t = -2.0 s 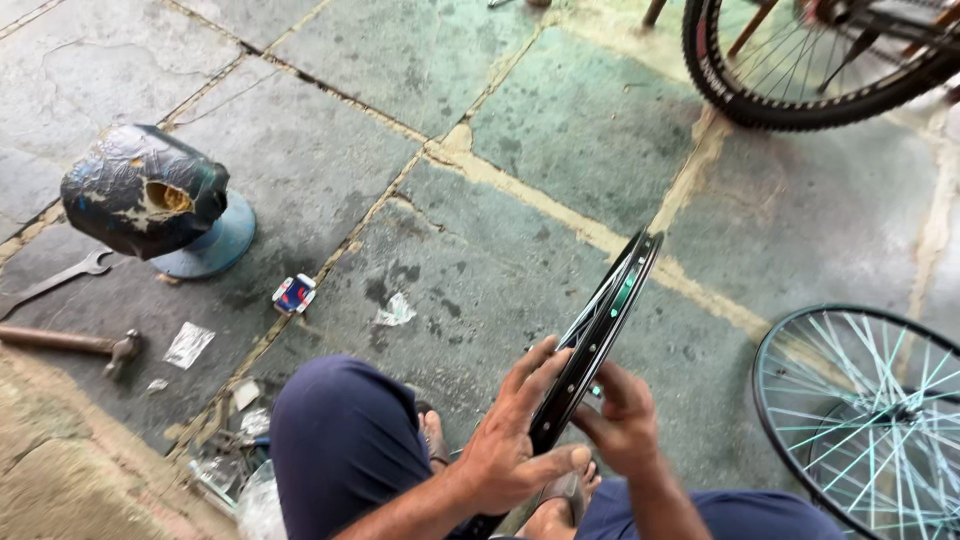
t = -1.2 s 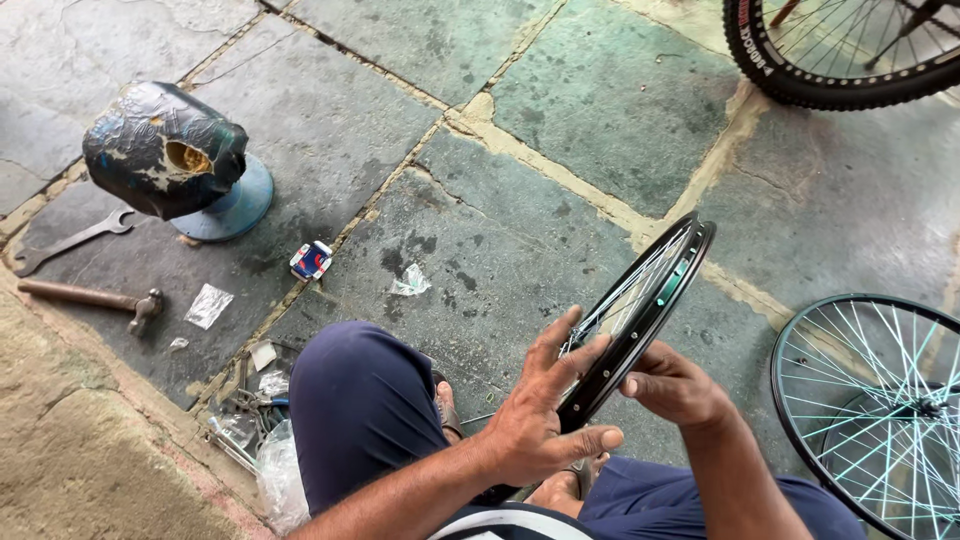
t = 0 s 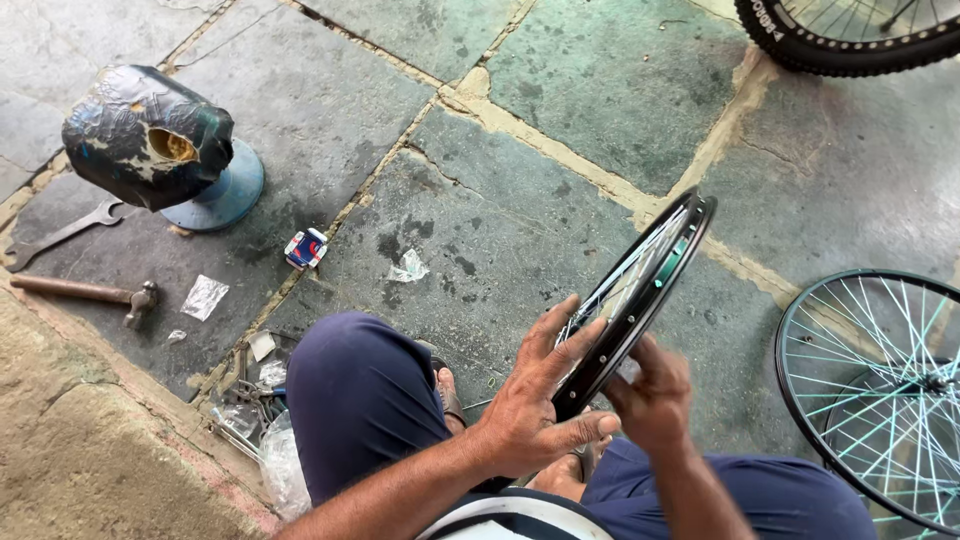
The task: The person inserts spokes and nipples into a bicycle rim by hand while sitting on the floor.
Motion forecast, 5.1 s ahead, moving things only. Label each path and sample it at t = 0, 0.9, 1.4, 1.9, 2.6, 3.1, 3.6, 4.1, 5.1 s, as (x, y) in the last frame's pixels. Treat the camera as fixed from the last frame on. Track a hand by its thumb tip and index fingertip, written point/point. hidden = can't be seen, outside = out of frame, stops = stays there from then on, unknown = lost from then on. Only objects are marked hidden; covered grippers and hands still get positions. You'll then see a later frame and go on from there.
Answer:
black spoked bicycle wheel rim: (609, 333) (598, 341) (612, 334) (606, 330) (593, 331) (579, 323) (582, 329) (589, 329) (600, 327)
small metal spoke key: (627, 369) hidden hidden hidden (614, 329) hidden hidden hidden hidden
left hand: (610, 429)/(600, 325) (615, 371)/(606, 275) (591, 426)/(579, 310) (590, 423)/(572, 309) (582, 418)/(580, 313) (567, 404)/(549, 295) (572, 414)/(551, 298) (575, 413)/(546, 298) (585, 423)/(554, 300)
right hand: (592, 358)/(598, 334) (619, 378)/(616, 346) (634, 345)/(603, 322) (611, 365)/(606, 341) (607, 338)/(605, 325) (598, 333)/(574, 323) (559, 341)/(573, 313) (572, 334)/(575, 311) (585, 330)/(593, 316)

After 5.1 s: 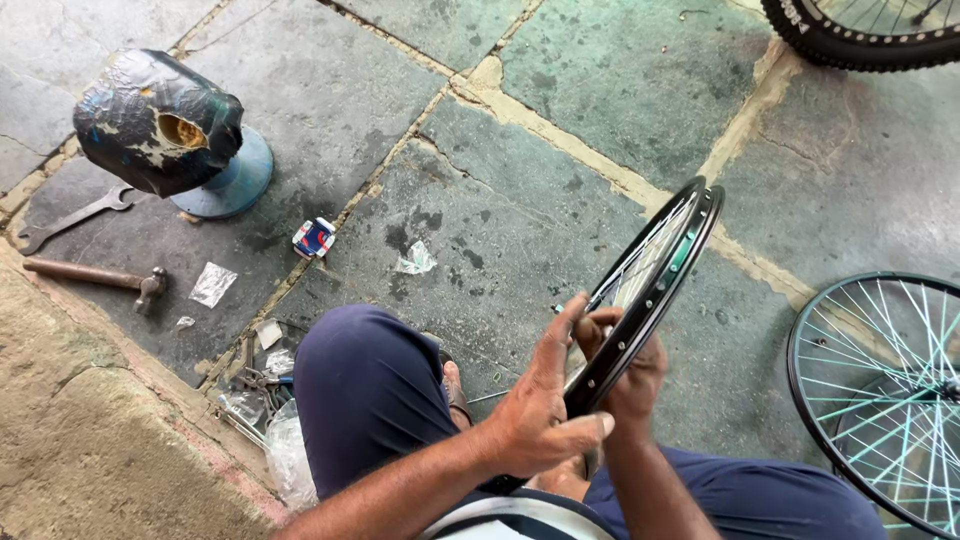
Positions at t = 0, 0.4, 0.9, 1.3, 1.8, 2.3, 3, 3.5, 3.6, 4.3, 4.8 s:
black spoked bicycle wheel rim: (618, 327) (614, 326) (624, 331) (606, 337) (624, 339) (623, 334) (625, 336) (623, 330) (628, 334) (626, 337) (641, 335)
small metal spoke key: hidden (630, 356) (632, 355) (634, 354) hidden hidden hidden (625, 341) (631, 340) (654, 360) (672, 374)
left hand: (599, 425)/(571, 297) (595, 423)/(567, 295) (596, 422)/(569, 295) (561, 329)/(604, 318) (600, 337)/(633, 341) (625, 335)/(658, 351) (624, 342)/(652, 354) (606, 347)/(644, 345) (622, 336)/(653, 356) (612, 334)/(648, 350) (580, 313)/(647, 344)
right hand: (600, 329)/(608, 314) (596, 332)/(628, 336) (594, 331)/(593, 313) (600, 343)/(621, 330) (610, 356)/(621, 333) (625, 373)/(627, 325) (632, 379)/(626, 334) (621, 370)/(635, 331) (634, 386)/(635, 327) (648, 386)/(645, 347) (637, 386)/(628, 340)

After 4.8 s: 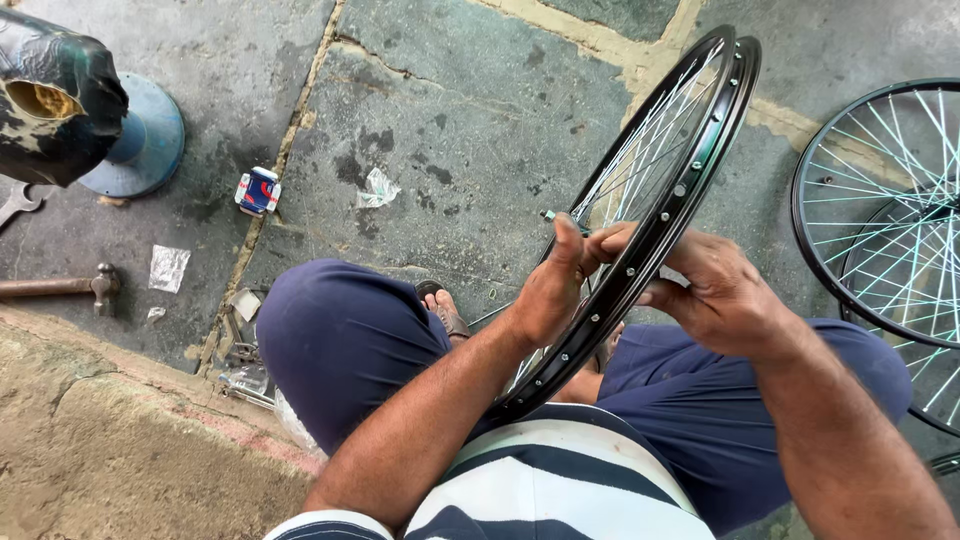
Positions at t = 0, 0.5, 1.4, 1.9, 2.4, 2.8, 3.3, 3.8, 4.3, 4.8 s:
black spoked bicycle wheel rim: (630, 233) (618, 245) (624, 250) (621, 244) (615, 246) (601, 243) (590, 248) (594, 249) (578, 273) (563, 243)
small metal spoke key: (670, 276) (656, 290) (659, 283) (677, 284) (661, 273) hidden hidden hidden hidden (598, 214)
left hand: (554, 222)/(639, 235) (592, 261)/(625, 253) (594, 244)/(628, 242) (621, 231)/(652, 256) (547, 216)/(634, 254) (624, 343)/(596, 210) (623, 352)/(550, 205) (624, 355)/(539, 210) (623, 334)/(567, 216) (578, 330)/(551, 211)
right hand: (632, 299)/(614, 245) (607, 269)/(641, 274) (594, 256)/(639, 268) (635, 285)/(634, 265) (609, 268)/(628, 251) (618, 268)/(629, 238) (630, 244)/(624, 222) (625, 262)/(588, 226) (583, 262)/(624, 283) (598, 230)/(600, 204)

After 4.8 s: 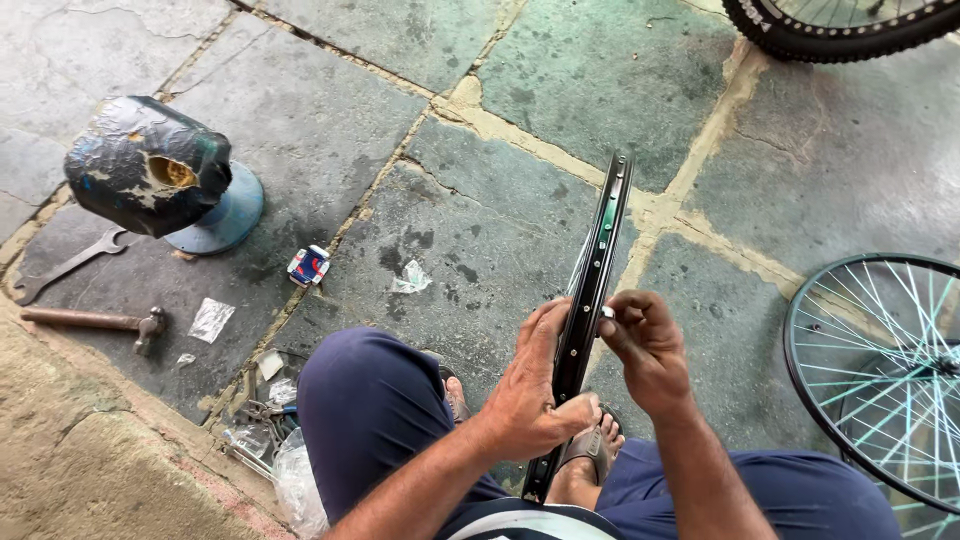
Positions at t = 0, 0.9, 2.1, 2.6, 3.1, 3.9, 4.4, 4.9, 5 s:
black spoked bicycle wheel rim: (579, 327) (571, 323) (573, 320) (581, 332) (588, 316) (594, 334) (592, 329) (601, 327) (600, 328)
small metal spoke key: (607, 312) (591, 324) (588, 321) hidden hidden (621, 343) stops
left hand: (585, 402)/(572, 300) (552, 414)/(553, 298) (560, 412)/(551, 301) (575, 416)/(547, 297) (578, 397)/(540, 294) (585, 426)/(554, 311) (579, 420)/(550, 300) (579, 420)/(560, 302) (583, 418)/(557, 299)
right hand: (606, 326)/(610, 304) (601, 335)/(590, 309) (573, 346)/(589, 324) (602, 320)/(574, 300) (569, 336)/(581, 311) (588, 347)/(598, 308) (606, 338)/(584, 319) (575, 319)/(613, 326) (574, 329)/(608, 330)

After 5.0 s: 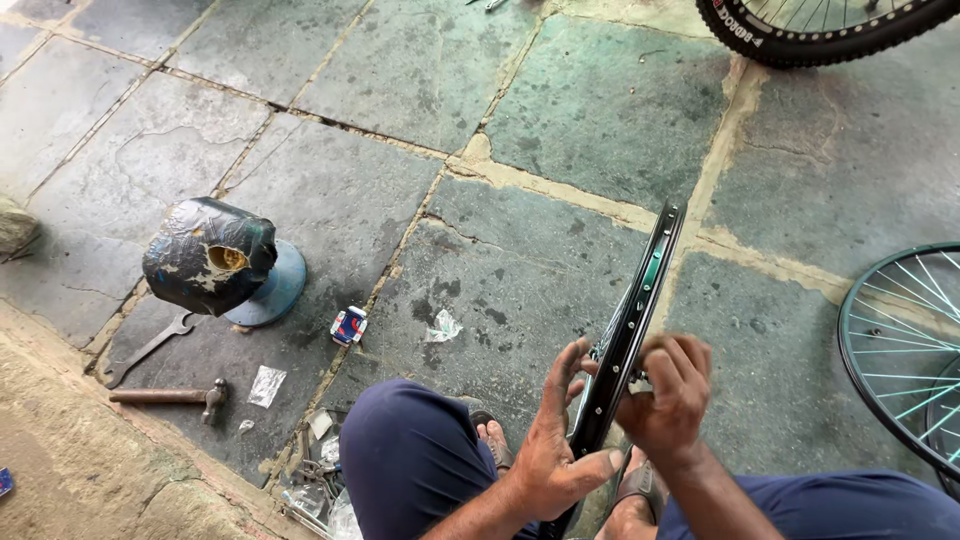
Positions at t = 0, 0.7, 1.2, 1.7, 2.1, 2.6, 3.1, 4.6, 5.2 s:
black spoked bicycle wheel rim: (615, 366) (640, 335) (626, 315) (630, 319) (630, 328) (620, 379) (617, 386) (626, 295) (622, 313)
small metal spoke key: (639, 376) hidden hidden (647, 347) hidden hidden hidden hidden hidden
left hand: (609, 459)/(571, 342) (619, 359)/(597, 307) (613, 350)/(591, 309) (617, 364)/(589, 312) (602, 330)/(630, 325) (598, 359)/(624, 360) (612, 350)/(638, 350) (620, 370)/(611, 318) (587, 322)/(613, 334)
right hand: (594, 370)/(628, 367) (616, 334)/(607, 315) (622, 339)/(609, 313) (619, 349)/(629, 311) (625, 358)/(628, 315) (608, 349)/(644, 361) (619, 369)/(619, 348) (605, 335)/(609, 315) (638, 341)/(640, 318)

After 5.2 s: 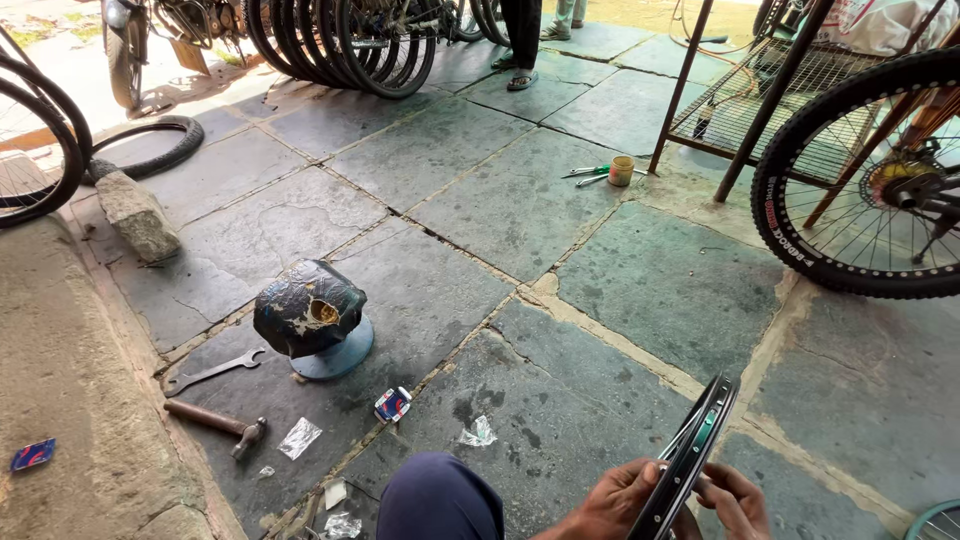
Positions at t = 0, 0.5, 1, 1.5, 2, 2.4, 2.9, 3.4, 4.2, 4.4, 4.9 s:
black spoked bicycle wheel rim: (682, 465) (669, 508) (656, 510) (673, 475) (663, 478) (658, 474) (666, 492) (660, 505) (651, 498) (635, 499) (646, 506)
small metal spoke key: hidden (701, 517) hidden hidden hidden (675, 520) (680, 524) (685, 528) (675, 516) hidden hidden
left hand: (649, 459)/(673, 480) (629, 454)/(679, 479) outside/(646, 464) (667, 530)/(655, 456) outside/(642, 450) outside/(636, 460) outside/(645, 465) outside/(633, 459) outside/(627, 462) (681, 517)/(639, 416) outside/(632, 475)
right hand: (694, 504)/(700, 480) (661, 508)/(684, 473) (677, 499)/(698, 481) (679, 510)/(684, 488) (685, 497)/(662, 476) (648, 504)/(660, 493) (672, 514)/(660, 488) (658, 516)/(676, 509) (661, 524)/(665, 507) (656, 514)/(652, 500) (673, 521)/(653, 506)

